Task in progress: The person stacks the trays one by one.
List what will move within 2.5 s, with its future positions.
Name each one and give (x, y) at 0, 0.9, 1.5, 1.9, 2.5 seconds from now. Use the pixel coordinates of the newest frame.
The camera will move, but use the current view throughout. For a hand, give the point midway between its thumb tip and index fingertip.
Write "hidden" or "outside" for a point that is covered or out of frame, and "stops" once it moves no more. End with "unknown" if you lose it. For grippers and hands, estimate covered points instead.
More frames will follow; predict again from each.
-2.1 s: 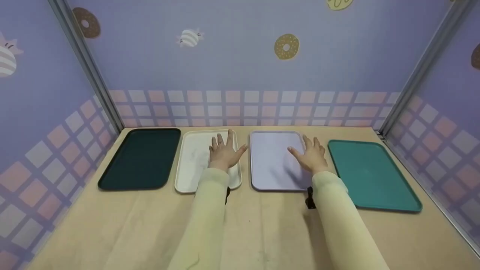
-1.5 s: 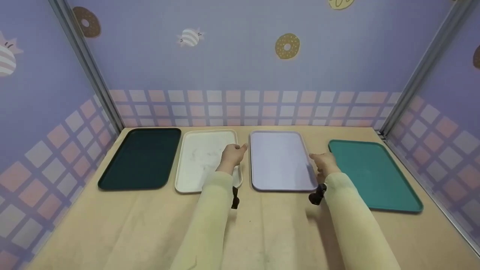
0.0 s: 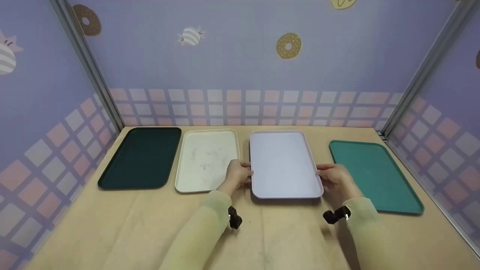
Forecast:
lavender tray: (283, 163) (285, 188) stops
left hand: (249, 166) (251, 193) stops
right hand: (312, 167) (317, 192) stops

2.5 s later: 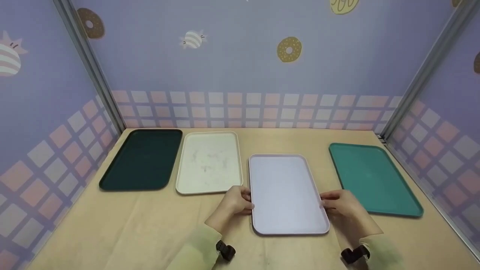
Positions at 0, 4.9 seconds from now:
teal tray: (373, 178) (307, 171)
left hand: (251, 198) (254, 184)
right hand: (318, 197) (341, 180)

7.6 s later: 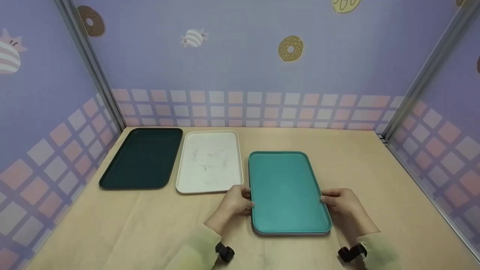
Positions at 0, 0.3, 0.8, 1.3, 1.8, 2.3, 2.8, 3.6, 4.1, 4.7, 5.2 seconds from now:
white tray: (210, 160) (210, 160) (210, 160) (210, 160) (210, 160) (210, 160) (211, 160) (211, 160) (210, 161) (208, 157) (218, 148)
left hand: (252, 196) (251, 196) (251, 196) (252, 196) (248, 192) (197, 164) (177, 170) (176, 177) (176, 176) (175, 173) (181, 166)

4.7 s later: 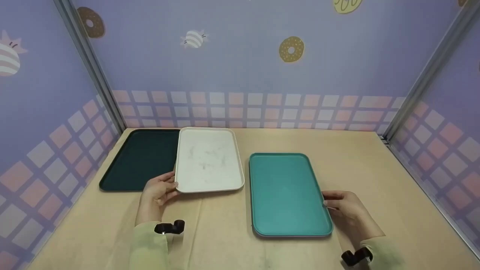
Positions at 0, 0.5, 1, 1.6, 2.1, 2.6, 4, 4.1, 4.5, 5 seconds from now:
white tray: (209, 159) (219, 150) (245, 153) (276, 170) (286, 174) (289, 184) (288, 191) stops
left hand: (175, 174) (181, 168) (203, 167) (232, 177) (246, 182) (247, 182) (249, 188) stops
right hand: (319, 195) (319, 194) (319, 181) (311, 181) (320, 180) (322, 184) (320, 193) stops

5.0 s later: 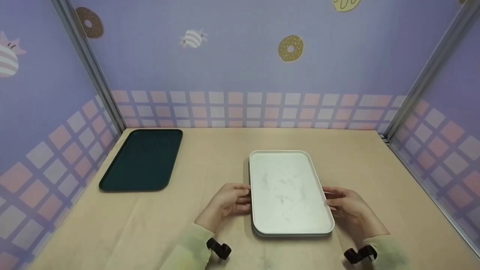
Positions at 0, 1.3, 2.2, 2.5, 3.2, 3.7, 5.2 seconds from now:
dark green tray: (144, 159) (144, 159) (144, 159) (145, 159) (160, 162) (164, 161) (187, 155)
left hand: (248, 187) (192, 161) (100, 172) (105, 176) (127, 180) (132, 174) (154, 168)

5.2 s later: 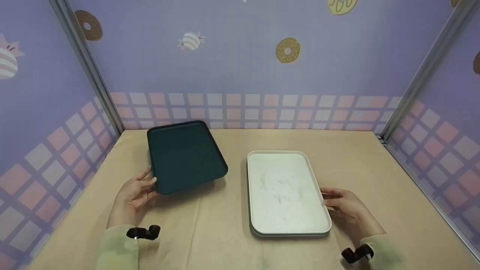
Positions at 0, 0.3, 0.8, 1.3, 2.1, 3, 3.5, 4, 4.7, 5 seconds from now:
dark green tray: (185, 156) (200, 151) (223, 151) (238, 157) (271, 172) (282, 183) (286, 189) stops
left hand: (153, 169) (165, 164) (186, 164) (200, 169) (233, 181) (241, 189) (245, 193) stops
right hand: (316, 193) (316, 193) (317, 191) (323, 175) (309, 182) (317, 186) (320, 194) (320, 197) (319, 192) (319, 193)

